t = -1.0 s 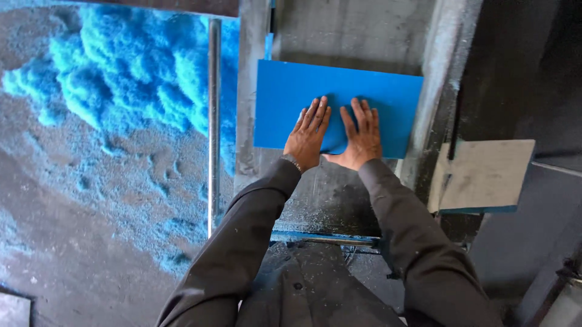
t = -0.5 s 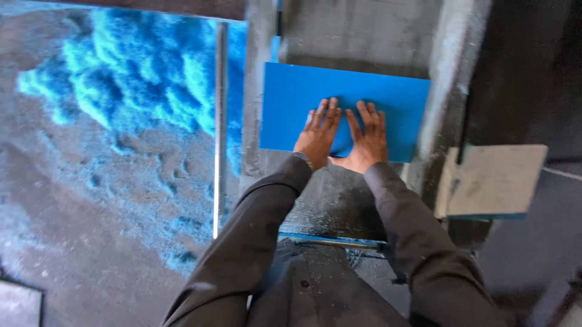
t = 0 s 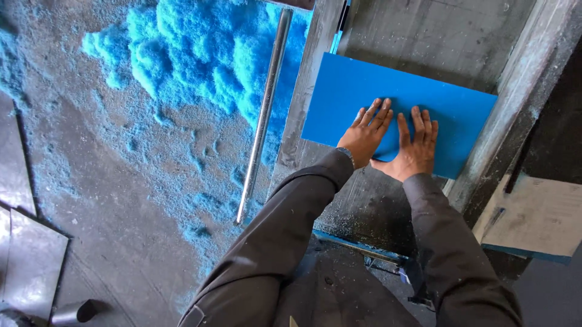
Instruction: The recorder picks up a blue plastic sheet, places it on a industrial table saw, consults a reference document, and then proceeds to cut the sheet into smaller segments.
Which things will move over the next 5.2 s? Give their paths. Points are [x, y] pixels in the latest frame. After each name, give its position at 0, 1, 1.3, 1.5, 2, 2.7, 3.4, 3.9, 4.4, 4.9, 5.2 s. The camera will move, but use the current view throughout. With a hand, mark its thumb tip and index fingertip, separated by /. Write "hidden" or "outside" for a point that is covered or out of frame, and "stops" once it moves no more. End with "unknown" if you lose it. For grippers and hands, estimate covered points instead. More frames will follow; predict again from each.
blue plastic sheet: [397, 114] [394, 113] [393, 113] [393, 111] [394, 107] [401, 100] [407, 90] [415, 77] [434, 65] [443, 59] [442, 56]
left hand: [372, 144]/[390, 108] [369, 145]/[389, 107] [370, 144]/[391, 105] [370, 145]/[390, 105] [373, 138]/[392, 102] [380, 129]/[396, 96] [380, 121]/[399, 89] [385, 110]/[402, 80] [389, 106]/[406, 69] [389, 103]/[410, 62] [394, 94]/[412, 57]
right hand: [373, 156]/[400, 113] [372, 157]/[399, 112] [373, 157]/[399, 112] [372, 156]/[400, 111] [374, 154]/[401, 107] [377, 150]/[405, 101] [378, 144]/[408, 94] [380, 136]/[414, 84] [383, 129]/[418, 75] [386, 123]/[422, 68] [387, 119]/[426, 65]

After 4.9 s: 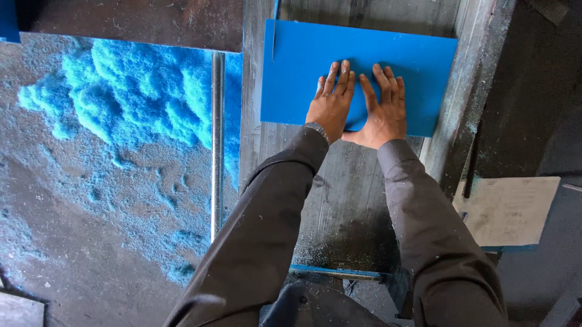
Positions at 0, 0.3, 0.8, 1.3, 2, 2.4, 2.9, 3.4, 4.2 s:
blue plastic sheet: [356, 78] [355, 75] [349, 69] [345, 51] [343, 12] outside outside hidden hidden
left hand: [341, 111]/[351, 70] [344, 102]/[352, 66] [350, 93]/[358, 59] [355, 77]/[361, 43] [369, 93]/[370, 63] [293, 286]/[296, 269] [269, 285]/[268, 269] [174, 288]/[172, 273] [171, 256]/[177, 245]
right hand: [341, 131]/[362, 75] [342, 127]/[365, 72] [344, 123]/[369, 64] [347, 110]/[371, 49] [360, 68]/[386, 10] [410, 26]/[420, 9] [354, 220]/[369, 207] [302, 220]/[315, 215] [211, 221]/[222, 219]

